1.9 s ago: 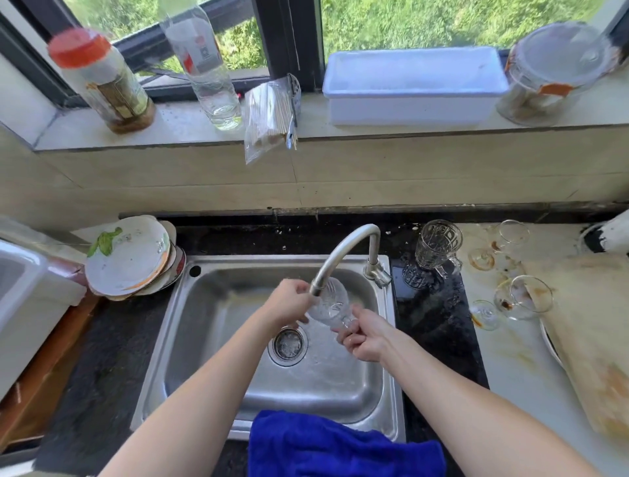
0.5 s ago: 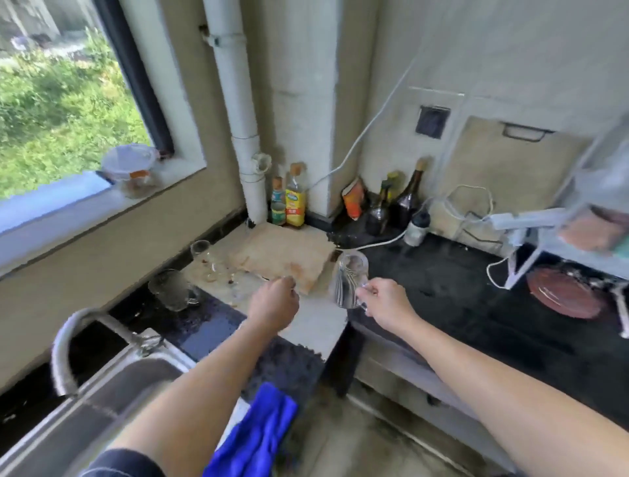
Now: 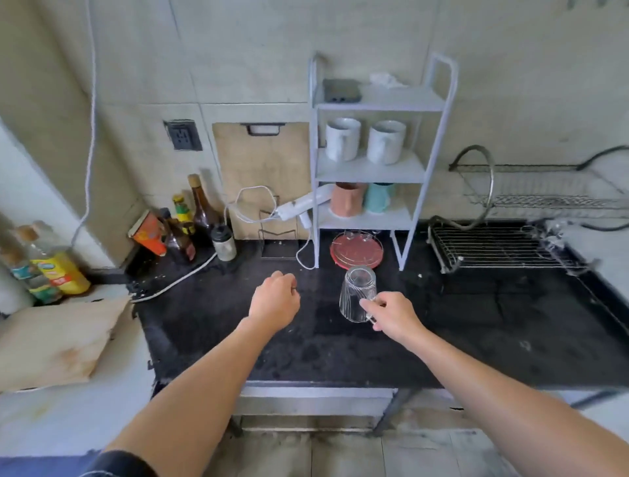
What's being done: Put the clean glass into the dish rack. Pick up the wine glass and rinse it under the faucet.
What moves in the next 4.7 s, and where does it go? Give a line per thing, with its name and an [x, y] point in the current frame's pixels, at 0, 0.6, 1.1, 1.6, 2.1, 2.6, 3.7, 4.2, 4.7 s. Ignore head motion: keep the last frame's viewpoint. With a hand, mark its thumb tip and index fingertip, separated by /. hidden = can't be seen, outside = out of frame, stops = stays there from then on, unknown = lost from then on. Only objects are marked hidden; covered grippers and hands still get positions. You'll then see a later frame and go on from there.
ribbed clear glass mug: [358, 294] [521, 245] [552, 213] [531, 201] [533, 205] [537, 213] hidden hidden hidden
left hand: [292, 288]/[293, 285] [467, 230]/[470, 228] [519, 199]/[512, 197] [518, 194]/[511, 203] [520, 196]/[512, 204] [421, 246]/[419, 245] outside outside outside
right hand: [363, 300]/[377, 316] [515, 265]/[523, 280] [536, 233]/[538, 245] [517, 219]/[516, 236] [517, 229]/[522, 237] [457, 273]/[455, 277] [1, 411]/[7, 392] outside outside

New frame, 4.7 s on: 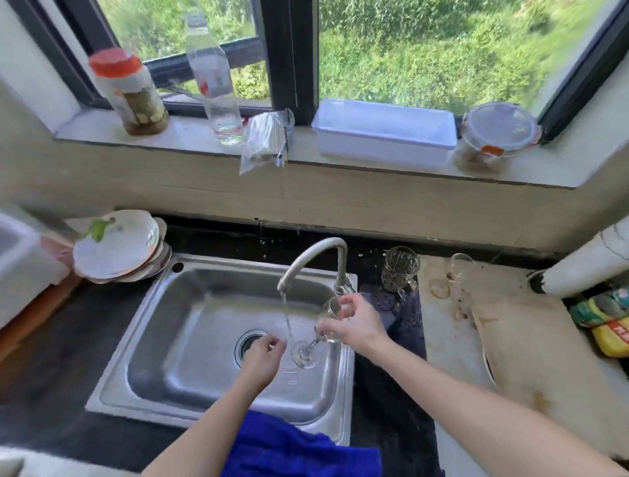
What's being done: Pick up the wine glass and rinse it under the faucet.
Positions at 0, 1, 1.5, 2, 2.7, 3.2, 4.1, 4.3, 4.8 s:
clear stemmed wine glass: [324, 327] [265, 322] [267, 315] [269, 309] [265, 313] [261, 309] [282, 298] [275, 298] [268, 294]
left hand: [285, 343]/[283, 357] [245, 331]/[250, 329] [247, 328]/[250, 329] [251, 321]/[252, 324] [248, 330]/[253, 333] [230, 293]/[230, 291] [276, 282]/[280, 288] [263, 279]/[267, 285] [254, 278]/[260, 283]
right hand: [317, 328]/[336, 302] [257, 319]/[273, 308] [254, 323]/[272, 293] [269, 314]/[279, 289] [257, 311]/[271, 290] [274, 298]/[277, 303] [278, 316]/[276, 299] [278, 324]/[273, 309] [263, 315]/[263, 306]

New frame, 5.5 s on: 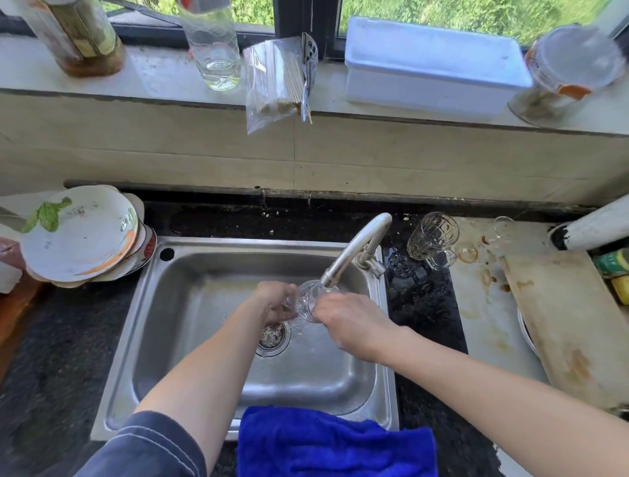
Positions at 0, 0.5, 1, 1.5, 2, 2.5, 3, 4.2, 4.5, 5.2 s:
clear stemmed wine glass: [308, 300] [306, 294] [302, 307] [306, 294] [307, 296] [310, 293] [300, 295] [303, 290] [308, 290] [308, 316]
left hand: [293, 295]/[300, 291] [287, 285]/[288, 283] [299, 290]/[297, 302] [284, 291]/[286, 287] [287, 287]/[288, 293] [272, 286]/[270, 295] [258, 293]/[256, 299] [257, 313]/[254, 319] [264, 329]/[268, 330] [267, 301]/[262, 303]
right hand: [331, 319]/[320, 324] [306, 316]/[299, 303] [326, 332]/[322, 333] [301, 320]/[302, 306] [302, 315]/[300, 315] [318, 285]/[318, 281] [306, 282]/[304, 286] [345, 260]/[314, 278] [355, 259]/[310, 272] [286, 305]/[298, 326]

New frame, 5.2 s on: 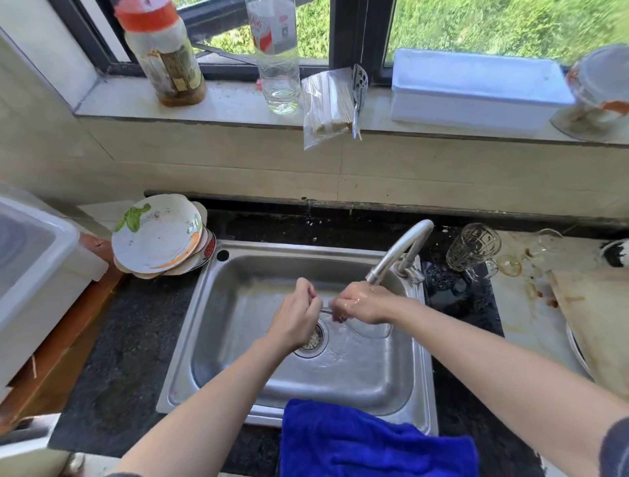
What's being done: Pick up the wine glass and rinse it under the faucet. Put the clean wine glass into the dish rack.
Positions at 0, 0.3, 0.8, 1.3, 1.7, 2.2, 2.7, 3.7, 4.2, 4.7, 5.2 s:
clear stemmed wine glass: [352, 314] [352, 308] [390, 307] [394, 307] [399, 305] [409, 305] [390, 304] [352, 303] [495, 357] outside hidden
left hand: [314, 297]/[310, 299] [311, 286]/[311, 290] [370, 299]/[369, 295] [363, 290]/[365, 290] [355, 281]/[361, 289] [372, 281]/[375, 284] [379, 290]/[392, 287] [301, 293]/[304, 296] [429, 315]/[423, 319] outside unknown
right hand: [331, 302]/[342, 322] [355, 308]/[355, 295] [385, 325]/[393, 284] [387, 326]/[394, 287] [394, 323]/[401, 284] [419, 297]/[419, 296] [398, 329]/[394, 303] [340, 288]/[343, 303] [491, 330]/[483, 333] outside unknown

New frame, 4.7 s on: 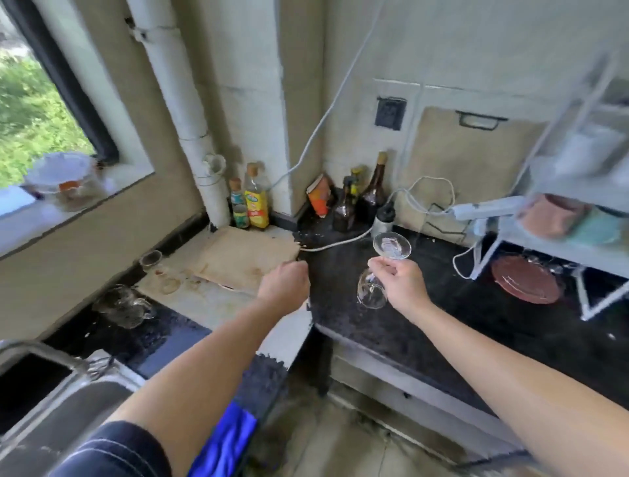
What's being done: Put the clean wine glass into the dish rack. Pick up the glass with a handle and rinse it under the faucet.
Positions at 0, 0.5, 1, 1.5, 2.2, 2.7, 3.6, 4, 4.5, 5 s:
clear stemmed wine glass: [376, 282] [616, 317] outside outside outside outside hidden hidden hidden hidden
left hand: [303, 271]/[303, 276] [539, 276]/[530, 280] outside outside outside outside [367, 302]/[361, 300] [248, 350]/[246, 351] [143, 377]/[144, 374] [125, 401]/[127, 401]
right hand: [370, 263]/[367, 266] [608, 294]/[594, 304] outside outside outside outside [415, 293]/[410, 291] [295, 302]/[295, 302] [180, 308]/[183, 307] [127, 289]/[147, 294]

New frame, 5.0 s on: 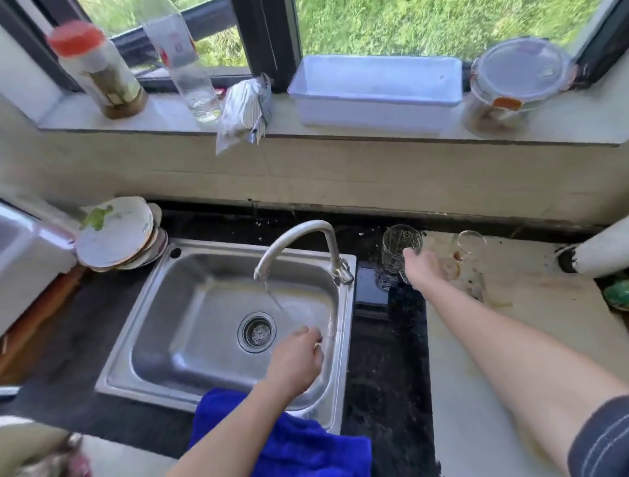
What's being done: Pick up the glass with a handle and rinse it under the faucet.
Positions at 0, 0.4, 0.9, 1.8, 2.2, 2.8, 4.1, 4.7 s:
grid-patterned clear glass mug: [400, 248] [387, 262] [273, 312] [249, 297] [253, 300] [251, 298] [252, 305] [268, 308]
left hand: [317, 341]/[319, 336] [306, 344]/[309, 344] [255, 302]/[267, 310] [218, 281]/[240, 282] [232, 267]/[261, 294] [243, 289]/[254, 296] [238, 298]/[255, 309] [237, 283]/[248, 299]
right hand: [410, 245]/[417, 260] [404, 265]/[395, 275] [278, 318]/[264, 326] [259, 310]/[256, 313] [256, 305]/[260, 325] [268, 290]/[268, 297] [275, 302]/[272, 306] [288, 299]/[287, 307]

